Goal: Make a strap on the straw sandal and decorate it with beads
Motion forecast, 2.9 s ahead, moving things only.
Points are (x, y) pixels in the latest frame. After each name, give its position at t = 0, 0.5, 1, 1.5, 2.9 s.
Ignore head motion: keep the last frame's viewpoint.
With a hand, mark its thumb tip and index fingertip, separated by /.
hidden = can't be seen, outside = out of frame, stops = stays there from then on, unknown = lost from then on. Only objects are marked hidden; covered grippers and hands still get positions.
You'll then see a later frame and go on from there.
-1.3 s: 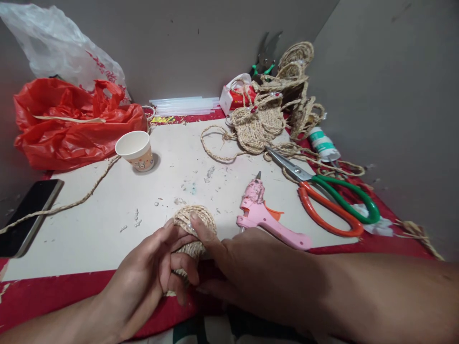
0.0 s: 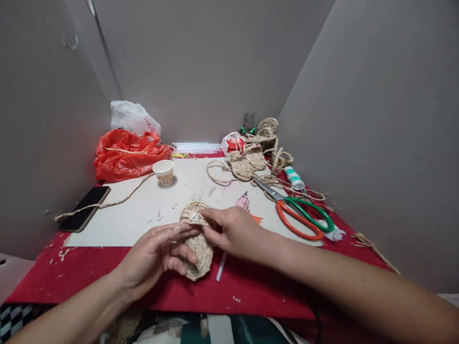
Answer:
woven straw sandal with beaded strap: (196, 240) (194, 263) (188, 256) (192, 250) (210, 196)
left hand: (186, 230)/(198, 231) (180, 251)/(188, 226) (180, 232)/(189, 218) (189, 225)/(193, 221) (200, 206)/(191, 181)
right hand: (206, 227)/(203, 225) (204, 246)/(190, 235) (198, 251)/(191, 217) (193, 254)/(188, 218) (214, 206)/(210, 204)

